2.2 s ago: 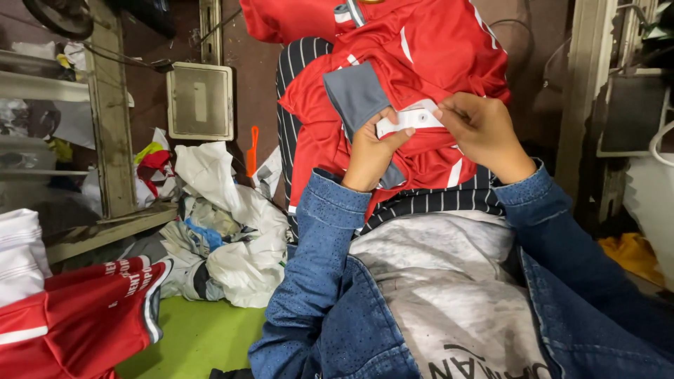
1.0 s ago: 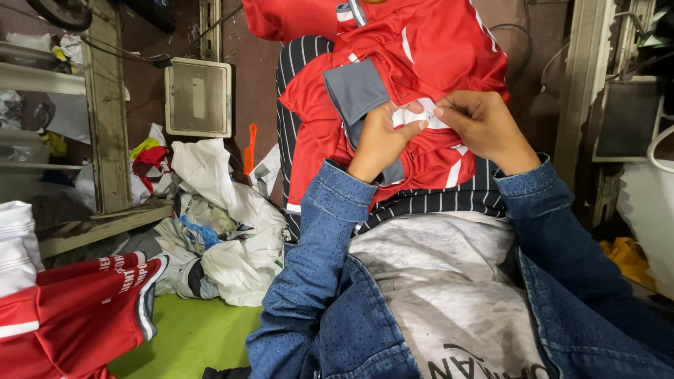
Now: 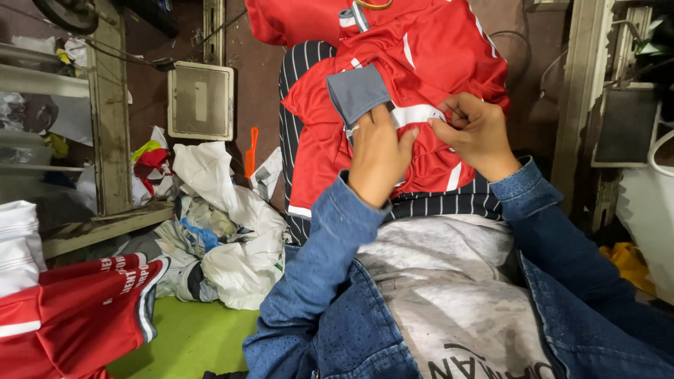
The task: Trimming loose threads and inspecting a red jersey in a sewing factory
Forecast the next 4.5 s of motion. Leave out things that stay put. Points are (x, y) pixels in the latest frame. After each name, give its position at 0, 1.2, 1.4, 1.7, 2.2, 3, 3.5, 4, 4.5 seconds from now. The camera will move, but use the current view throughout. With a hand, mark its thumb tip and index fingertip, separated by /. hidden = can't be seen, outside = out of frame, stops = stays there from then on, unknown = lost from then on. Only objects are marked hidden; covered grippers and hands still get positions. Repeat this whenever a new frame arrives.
left hand: (417, 129)/(385, 106) (417, 125)/(423, 116) (418, 125)/(427, 111) (415, 133)/(425, 121) (423, 133)/(424, 121) (450, 146)/(425, 143) (428, 131)/(430, 145) (418, 114)/(425, 124) (419, 123)/(415, 117)
right hand: (433, 123)/(439, 113) (437, 120)/(440, 109) (434, 122)/(434, 116) (436, 130)/(435, 127) (439, 126)/(435, 121) (441, 114)/(441, 116) (439, 122)/(435, 125) (474, 111)/(472, 93) (501, 113)/(494, 111)

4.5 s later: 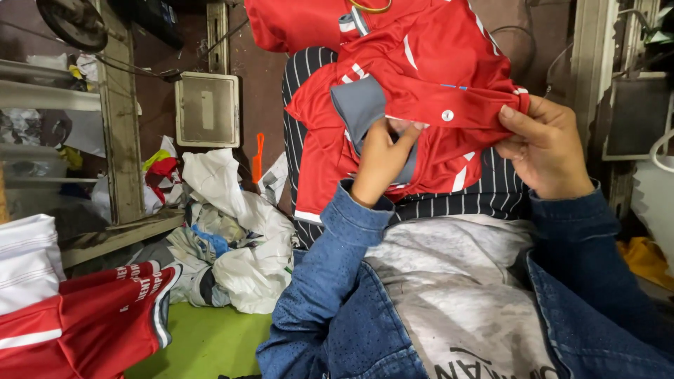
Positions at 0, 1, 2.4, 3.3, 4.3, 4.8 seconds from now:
left hand: (420, 124)/(416, 118) (418, 124)/(425, 126) (413, 132)/(404, 134) (412, 130)/(389, 145) (414, 129)/(404, 125) (413, 133)/(399, 116)
right hand: (502, 111)/(495, 109) (526, 113)/(539, 126) (464, 131)/(463, 121) (500, 101)/(519, 102) (500, 112)/(515, 119) (443, 104)/(432, 103)

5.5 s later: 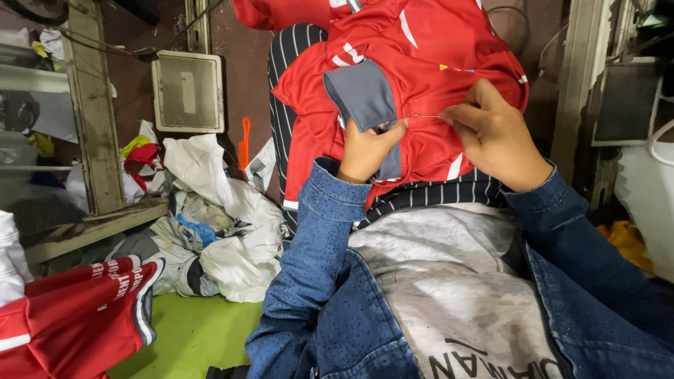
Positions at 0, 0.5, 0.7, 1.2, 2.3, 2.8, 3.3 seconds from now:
left hand: (403, 122)/(392, 105) (406, 119)/(391, 102) (407, 123)/(391, 106) (419, 128)/(401, 105) (415, 128)/(396, 109) (411, 135)/(389, 114) (408, 136)/(386, 121)
right hand: (454, 117)/(445, 120) (452, 119)/(444, 124) (449, 125)/(442, 131) (428, 127)/(429, 130) (435, 97)/(431, 104) (447, 99)/(435, 103) (450, 113)/(432, 118)

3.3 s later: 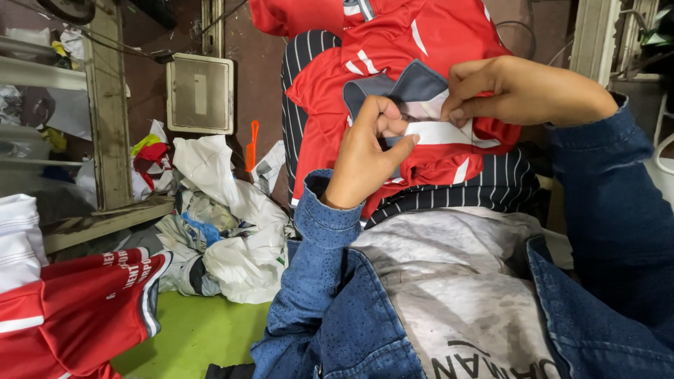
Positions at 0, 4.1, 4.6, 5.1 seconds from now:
left hand: (417, 138)/(396, 123) outside (397, 133)/(393, 118) (406, 140)/(402, 126)
right hand: (457, 117)/(440, 122) (589, 237)/(557, 243) (460, 148)/(451, 137) (454, 151)/(447, 142)

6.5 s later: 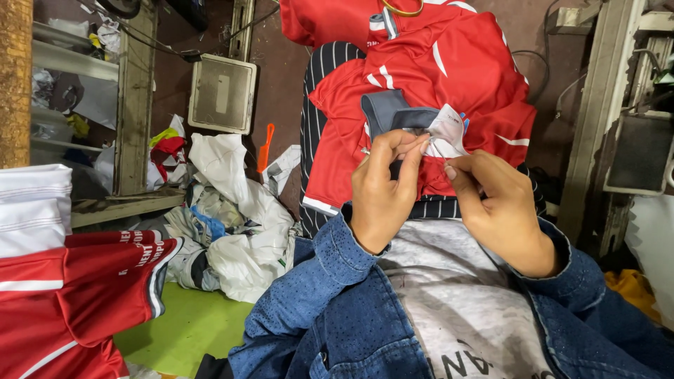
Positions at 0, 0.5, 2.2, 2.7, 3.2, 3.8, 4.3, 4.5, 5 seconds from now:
sewing needle with red thread: (441, 161) (445, 185) hidden hidden hidden (437, 165) (430, 167) hidden hidden
left hand: (423, 145)/(415, 140) (433, 179)/(444, 170) (428, 209)/(429, 197) (414, 173)/(405, 153) (427, 175)/(435, 146) (407, 173)/(405, 155) (401, 170)/(398, 161) (403, 168)/(399, 160) (404, 165)/(417, 165)
right hand: (451, 167)/(447, 168) (447, 170)/(432, 161) unknown

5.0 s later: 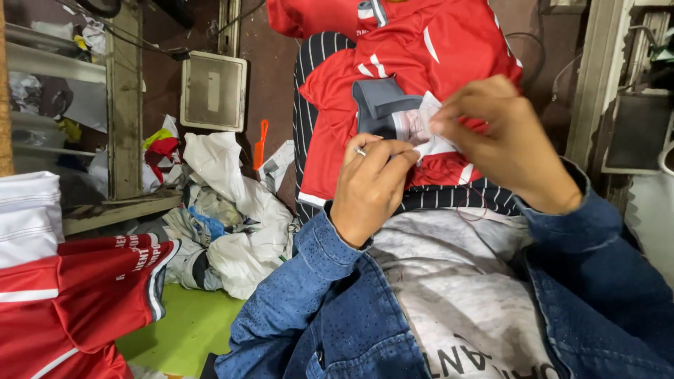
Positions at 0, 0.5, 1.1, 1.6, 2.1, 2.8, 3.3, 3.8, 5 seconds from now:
left hand: (402, 156)/(416, 155) (411, 158)/(405, 140) (387, 150)/(380, 130) (391, 147)/(379, 135) (395, 148)/(385, 128) (396, 149)/(384, 126) (400, 149)/(390, 129) (401, 151)/(388, 130) (397, 156)/(391, 140)
right hand: (430, 131)/(433, 124) (477, 45)/(483, 45) (651, 42)/(642, 45) (583, 73)/(584, 78) (404, 148)/(414, 137) (413, 153)/(405, 133) (431, 117)/(431, 125) (431, 117)/(434, 126) (453, 113)/(446, 116)

